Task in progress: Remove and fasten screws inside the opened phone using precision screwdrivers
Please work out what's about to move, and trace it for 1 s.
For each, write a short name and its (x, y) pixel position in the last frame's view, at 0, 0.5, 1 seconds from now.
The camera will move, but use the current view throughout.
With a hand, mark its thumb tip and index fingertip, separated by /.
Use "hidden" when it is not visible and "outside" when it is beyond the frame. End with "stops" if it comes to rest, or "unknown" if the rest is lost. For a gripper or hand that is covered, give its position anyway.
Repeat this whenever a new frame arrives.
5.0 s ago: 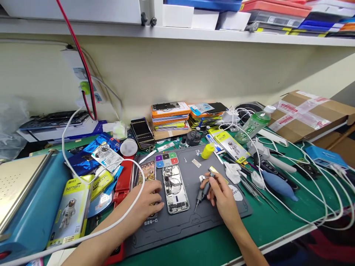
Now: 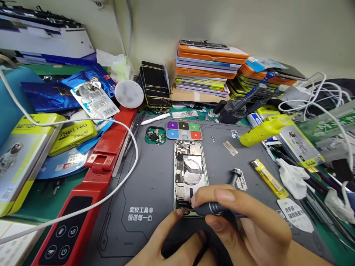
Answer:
gray precision screwdriver: (211, 209) (202, 212) (208, 216)
left hand: outside/(215, 249) (211, 265)/(222, 251) outside/(216, 262)
right hand: (213, 216)/(214, 197) (215, 219)/(205, 204) (224, 230)/(211, 202)

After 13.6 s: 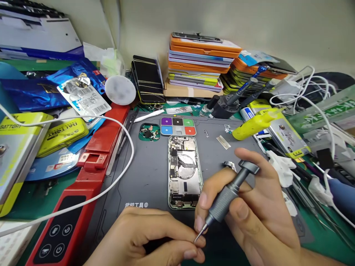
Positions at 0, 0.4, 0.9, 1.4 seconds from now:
gray precision screwdriver: (225, 199) (224, 201) (218, 199) (215, 198)
right hand: (234, 200)/(243, 153) (233, 199)/(239, 152) (230, 187)/(226, 149) (228, 186)/(223, 149)

